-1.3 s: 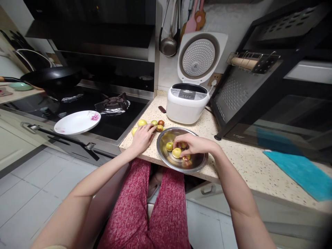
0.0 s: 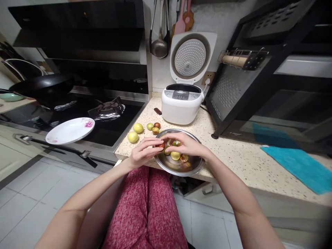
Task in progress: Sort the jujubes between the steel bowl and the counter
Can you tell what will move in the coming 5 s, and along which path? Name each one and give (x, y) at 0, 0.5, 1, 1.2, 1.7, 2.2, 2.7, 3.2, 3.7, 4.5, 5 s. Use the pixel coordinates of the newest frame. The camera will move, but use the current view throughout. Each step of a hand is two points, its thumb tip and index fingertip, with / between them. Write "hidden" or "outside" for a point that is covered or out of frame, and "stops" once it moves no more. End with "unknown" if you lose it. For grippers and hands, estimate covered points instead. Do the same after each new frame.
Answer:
red mottled jujube: (163, 145) (170, 142) (179, 146) (179, 148) (177, 153) stops
yellow-brown jujube: (156, 131) (156, 131) (156, 131) (156, 131) (156, 131) (156, 131) (152, 132) (151, 133) (159, 140) (181, 150) (183, 155)
left hand: (159, 152)/(164, 149) (158, 160)/(167, 156) (158, 165)/(162, 158) (156, 164)/(160, 158) (155, 162)/(160, 158) (150, 134)/(157, 124) (152, 138)/(157, 133) (152, 136)/(151, 134) (158, 146)/(157, 139) (155, 148)/(162, 148) (156, 168)/(164, 161)
right hand: (164, 151)/(158, 142) (170, 149)/(167, 140) (178, 152)/(174, 145) (179, 154)/(173, 148) (178, 155)/(173, 151) (172, 144)/(171, 144) (171, 145)/(170, 145) (170, 142)/(169, 142) (166, 146)/(160, 139) (184, 159)/(176, 150) (185, 164)/(176, 156)

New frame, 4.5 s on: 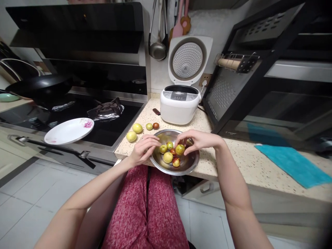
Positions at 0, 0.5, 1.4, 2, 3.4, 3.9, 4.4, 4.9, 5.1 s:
steel bowl: (174, 153) (174, 152) (175, 152) (168, 152) (166, 148) (166, 148) (167, 148) stops
yellow-brown jujube: (179, 149) (181, 154) (173, 152) stops
dark red jujube: (156, 126) (156, 126) (156, 126) (155, 126) (156, 151) (155, 152) hidden hidden hidden
left hand: (154, 147)/(161, 147) (156, 166)/(163, 159) (161, 173)/(158, 161) (159, 181)/(147, 164) (152, 161)/(155, 160) (153, 163)/(156, 157) (155, 163)/(158, 158) (158, 168)/(158, 160) (157, 169)/(158, 160)
right hand: (183, 157)/(174, 149) (184, 161)/(175, 154) (170, 134)/(168, 135) (154, 129)/(152, 125) (157, 155)/(152, 150) (156, 151)/(153, 151) (157, 127)/(155, 129) (150, 129)/(147, 128) (151, 129)/(147, 126)

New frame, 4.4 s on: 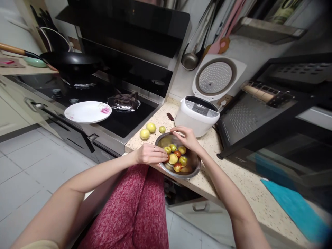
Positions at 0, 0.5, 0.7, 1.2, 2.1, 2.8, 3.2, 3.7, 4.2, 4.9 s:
small green jujube: (162, 129) (162, 129) (163, 127) (183, 140) (185, 153) (185, 154) (185, 154) (185, 154) hidden hidden
large pale yellow jujube: (145, 134) (145, 134) (145, 134) (145, 134) (145, 134) (145, 134) (146, 133) (157, 133) (177, 146) (178, 149)
left hand: (164, 167)/(167, 163) (164, 173)/(167, 165) (164, 173)/(167, 165) (163, 173)/(166, 164) (162, 171)/(165, 163) (150, 136)/(156, 130) (149, 138)/(150, 129) (160, 140)/(160, 128) (179, 156)/(175, 136) (154, 131)/(157, 123)
right hand: (173, 132)/(170, 133) (161, 131)/(159, 129) (163, 131)/(160, 127) (181, 143)/(181, 138) (184, 157)/(183, 155) (185, 143)/(184, 146) (182, 143)/(181, 146) (182, 143)/(178, 143) (175, 153)/(171, 142) (173, 156)/(172, 144)

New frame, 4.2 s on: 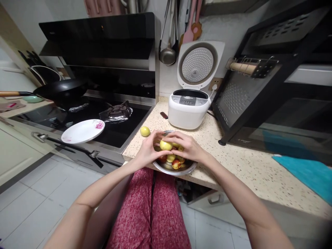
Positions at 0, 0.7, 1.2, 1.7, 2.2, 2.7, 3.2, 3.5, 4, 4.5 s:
large yellow-green jujube: (145, 131) (147, 131) (146, 131) (160, 142) (172, 143) (183, 147) (179, 149) stops
left hand: (173, 154)/(166, 135) (148, 134)/(149, 126) (148, 135)/(148, 126) (163, 150)/(161, 135) (167, 154)/(168, 139) (162, 166)/(174, 152) (159, 164)/(172, 150) (156, 159)/(169, 147) (152, 146)/(163, 137) (152, 146)/(162, 138)
right hand: (169, 152)/(162, 141) (169, 155)/(166, 143) (168, 154)/(164, 140) (168, 152)/(165, 138) (171, 152)/(168, 138) (186, 155)/(178, 144) (180, 156)/(174, 145) (181, 147)/(176, 141) (182, 132)/(181, 134) (179, 136)/(186, 141)

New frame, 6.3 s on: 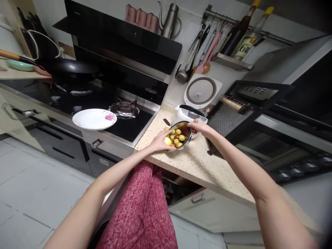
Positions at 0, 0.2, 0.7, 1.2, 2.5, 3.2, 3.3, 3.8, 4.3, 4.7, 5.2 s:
steel bowl: (179, 136) (182, 136) (184, 136) (187, 137) (205, 144) (161, 157) (155, 151) (153, 148) (165, 168) (169, 177) (168, 174)
left hand: (175, 149)/(174, 131) (175, 150)/(176, 131) (175, 150)/(174, 132) (175, 150)/(174, 134) (176, 153)/(182, 146) (135, 141)/(145, 136) (129, 144)/(140, 137) (133, 147)/(140, 141) (150, 167)/(151, 153) (154, 190)/(163, 185) (157, 202)/(163, 188)
right hand: (184, 127)/(191, 127) (186, 127)/(193, 128) (189, 126)/(195, 125) (191, 128)/(196, 126) (211, 136)/(221, 139) (179, 150)/(182, 162) (171, 145)/(175, 156) (165, 142)/(169, 153) (184, 168)/(180, 179) (190, 175)/(186, 187) (189, 169)/(184, 179)

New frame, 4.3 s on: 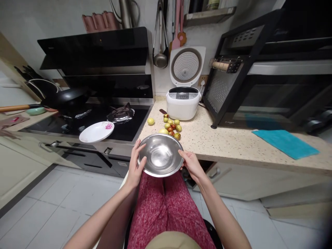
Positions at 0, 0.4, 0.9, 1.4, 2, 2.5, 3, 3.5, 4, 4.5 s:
steel bowl: (161, 155) (167, 161) (165, 160) (167, 155) (167, 151) stops
yellow-brown jujube: (177, 136) (177, 136) (177, 136) (179, 133) (185, 134) (172, 146) (172, 144) stops
left hand: (146, 158)/(146, 146) (155, 176)/(163, 170) (159, 185)/(162, 173) (158, 172)/(162, 166) (162, 168)/(164, 163) (167, 169)/(167, 163) (166, 168)/(167, 163) (162, 165)/(165, 160) stops
right hand: (178, 150)/(179, 160) (185, 155)/(187, 167) (183, 150)/(184, 160) (180, 137)/(177, 133) (184, 138)/(182, 131) (174, 150)/(169, 145) (177, 133)/(172, 130) (181, 127)/(179, 125) (175, 131)/(177, 129) (179, 129)/(179, 123)

